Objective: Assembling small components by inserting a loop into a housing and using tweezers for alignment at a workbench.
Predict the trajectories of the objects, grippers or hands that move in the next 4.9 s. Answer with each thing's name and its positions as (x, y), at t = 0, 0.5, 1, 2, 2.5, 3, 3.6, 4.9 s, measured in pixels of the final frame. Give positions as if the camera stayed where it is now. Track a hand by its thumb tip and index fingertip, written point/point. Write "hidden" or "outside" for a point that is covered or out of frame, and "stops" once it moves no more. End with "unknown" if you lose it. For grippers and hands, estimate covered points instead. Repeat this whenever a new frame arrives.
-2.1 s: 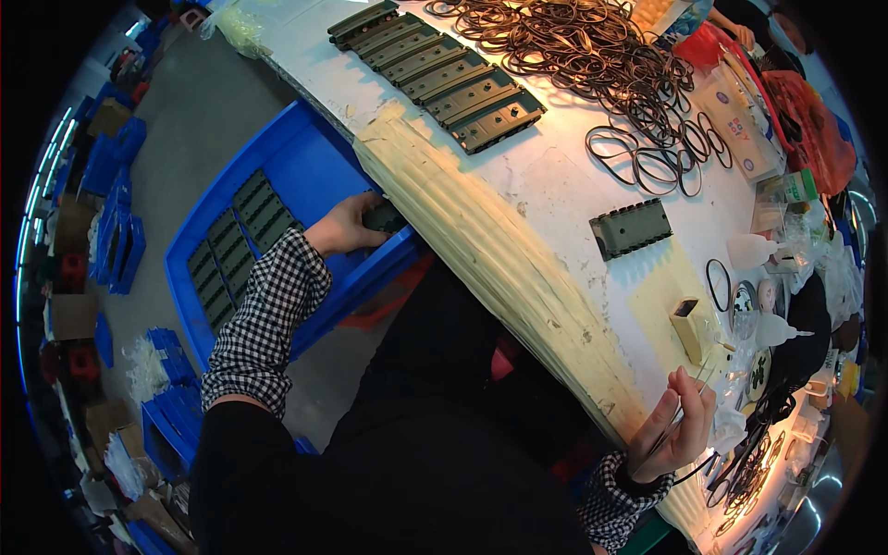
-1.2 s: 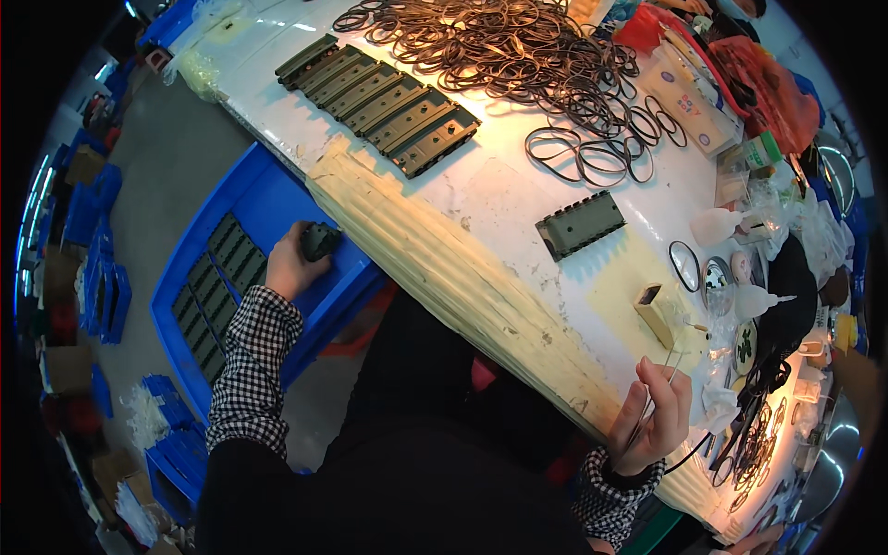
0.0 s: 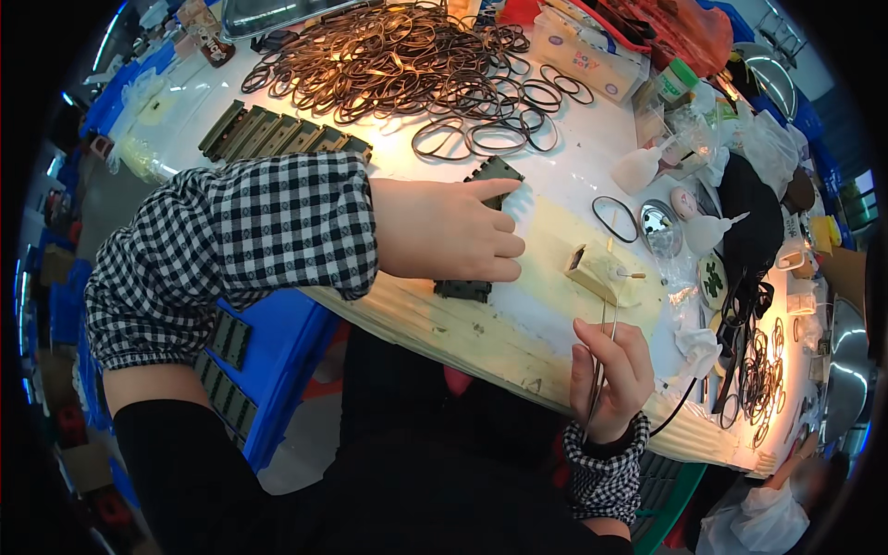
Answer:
metal tweezers: (599, 364) (597, 365) (616, 386) hidden hidden hidden (754, 396) (625, 387)
stack of dark green toy tank hulls: (468, 272) (485, 248) (486, 240) stops
dark green toy tank hull: hidden hidden hidden (365, 249) (388, 281) (343, 287) (433, 339) (452, 332)
black rubber track loop: hidden hidden hidden hidden hidden hidden (743, 398) (550, 358)
left hand: (466, 256)/(489, 263) (466, 254)/(482, 266) (489, 258)/(516, 181) (322, 251)/(378, 214) (382, 279)/(406, 229) (338, 278)/(362, 241) (396, 361)/(480, 306) (410, 298)/(502, 292)
right hand: (577, 343)/(583, 324) (574, 340)/(580, 321) (581, 426)/(588, 357) (774, 345)/(777, 342) (778, 348)/(779, 353) (769, 335)/(772, 331) (766, 397)/(775, 382) (582, 369)/(558, 385)

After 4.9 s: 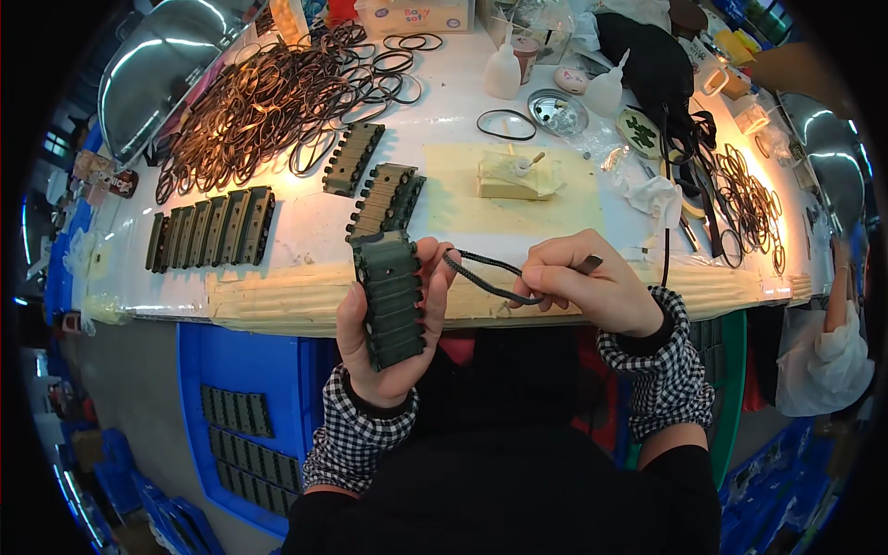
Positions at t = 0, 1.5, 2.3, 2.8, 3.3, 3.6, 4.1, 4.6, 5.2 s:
metal tweezers: (586, 268) (574, 328) (581, 280) (562, 254) (560, 239) (545, 250) (529, 286) (543, 266) (532, 285)
dark green toy tank hull: (390, 298) (417, 333) (464, 300) (461, 297) (458, 299) (455, 292) (453, 268) stops
black rubber track loop: (491, 276) (483, 302) (498, 297) (493, 291) (494, 288) (496, 286) (473, 257) (463, 249) (447, 248)
left hand: (337, 286)/(419, 241) (365, 353)/(464, 296) (436, 283)/(473, 254) (452, 288)/(466, 252) (451, 288)/(470, 259) (455, 286)/(470, 258) (441, 253)/(456, 227) (434, 253)/(451, 221) (431, 255)/(449, 221)
right hand: (528, 271)/(519, 299) (517, 295)/(496, 254) (501, 270)/(500, 251) (496, 261)/(492, 259) (491, 259)/(489, 255) (490, 260)/(488, 253) (487, 242)/(487, 226) (481, 247)/(473, 226) (472, 253)/(458, 225)

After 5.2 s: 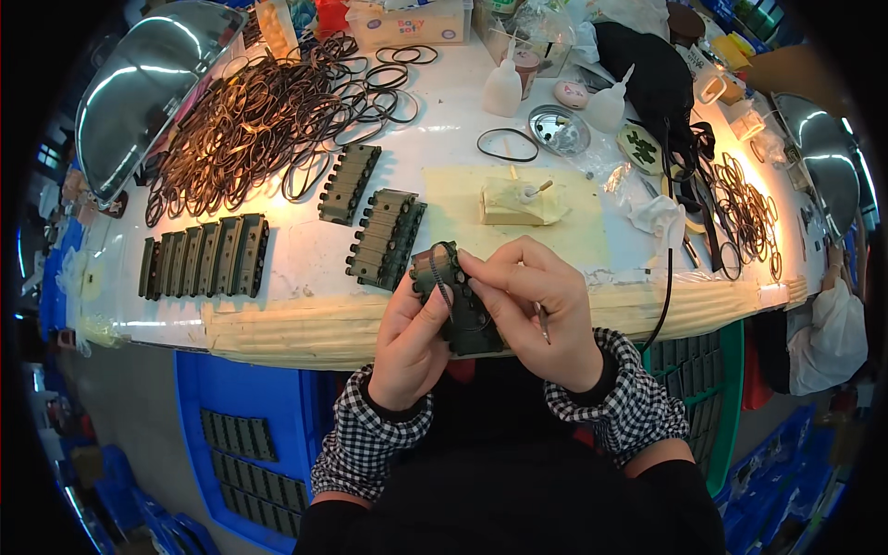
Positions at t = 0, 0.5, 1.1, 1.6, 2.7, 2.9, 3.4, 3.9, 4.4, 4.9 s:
metal tweezers: (541, 319) (551, 317) (572, 327) (551, 338) (549, 325) (529, 346) (460, 406) (455, 410) (459, 417) (457, 421)
dark green toy tank hull: (455, 298) (454, 299) (438, 293) (444, 294) (450, 307) (433, 312) (406, 316) stops
black rubber track loop: (452, 282) (455, 291) (471, 301) (477, 297) (478, 294) (461, 300) (427, 313) (416, 318) (414, 321) (409, 319)
left hand: (436, 289)/(453, 251) (430, 289)/(449, 255) (457, 303)/(454, 266) (465, 296)/(457, 264) (473, 310)/(465, 272) (448, 324)/(452, 282) (407, 316)/(435, 298) (393, 319)/(422, 306) (382, 305)/(416, 307) (373, 294)/(409, 294)
right hand: (479, 287)/(465, 261) (485, 293)/(470, 263) (498, 298)/(498, 289) (485, 324)/(498, 328) (485, 309)/(499, 322) (468, 321)/(486, 331) (431, 338)/(451, 341) (426, 347)/(444, 347) (424, 353)/(445, 354) (422, 362)/(439, 355)

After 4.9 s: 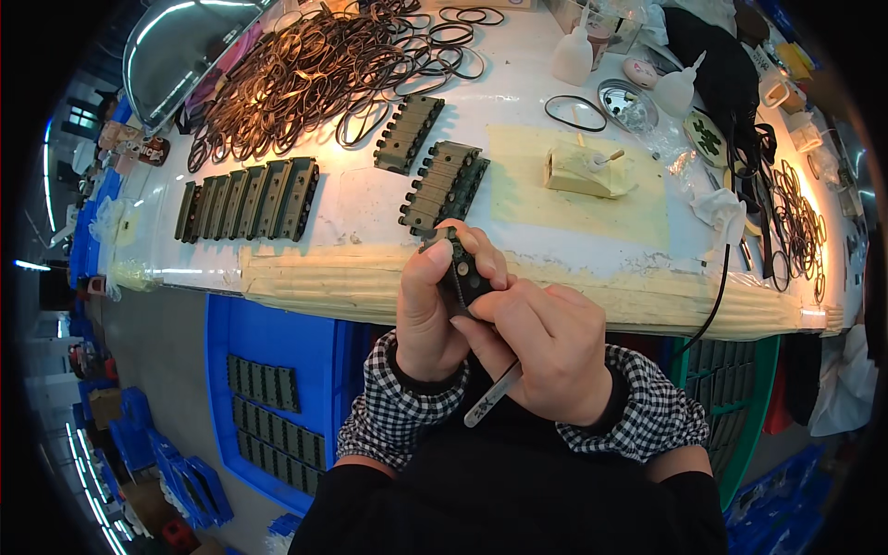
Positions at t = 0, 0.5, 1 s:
metal tweezers: (498, 390) (557, 387) (550, 382)
left hand: (428, 244)/(465, 249) (415, 221)/(450, 224) (417, 208)/(447, 212)
right hand: (470, 323)/(490, 318) (532, 328)/(516, 310) (533, 323)/(532, 308)

